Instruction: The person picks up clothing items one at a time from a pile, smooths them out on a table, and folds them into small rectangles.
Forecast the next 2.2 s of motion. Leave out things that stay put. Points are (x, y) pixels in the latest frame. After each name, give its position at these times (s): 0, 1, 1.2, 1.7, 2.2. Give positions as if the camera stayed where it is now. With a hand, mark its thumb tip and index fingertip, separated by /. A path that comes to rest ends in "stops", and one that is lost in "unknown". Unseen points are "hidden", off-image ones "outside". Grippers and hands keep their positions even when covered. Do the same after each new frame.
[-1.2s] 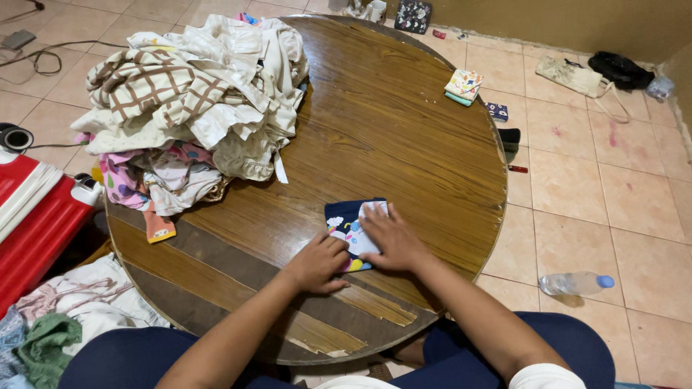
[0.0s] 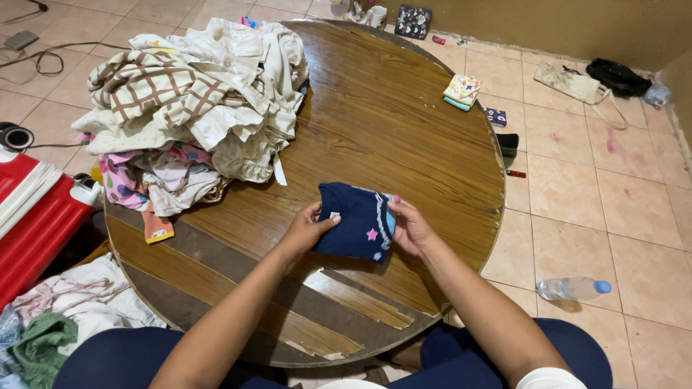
navy printed children's T-shirt: (354, 223) (348, 226) (348, 228) (346, 235) (364, 200)
left hand: (339, 219)/(339, 207) (323, 222)/(311, 215) (328, 223)/(319, 216) (333, 226)/(325, 231) (343, 193)/(339, 190)
right hand: (388, 206)/(379, 201) (371, 235)/(380, 228) (366, 231)/(379, 216) (361, 223)/(363, 225) (384, 189)/(384, 189)

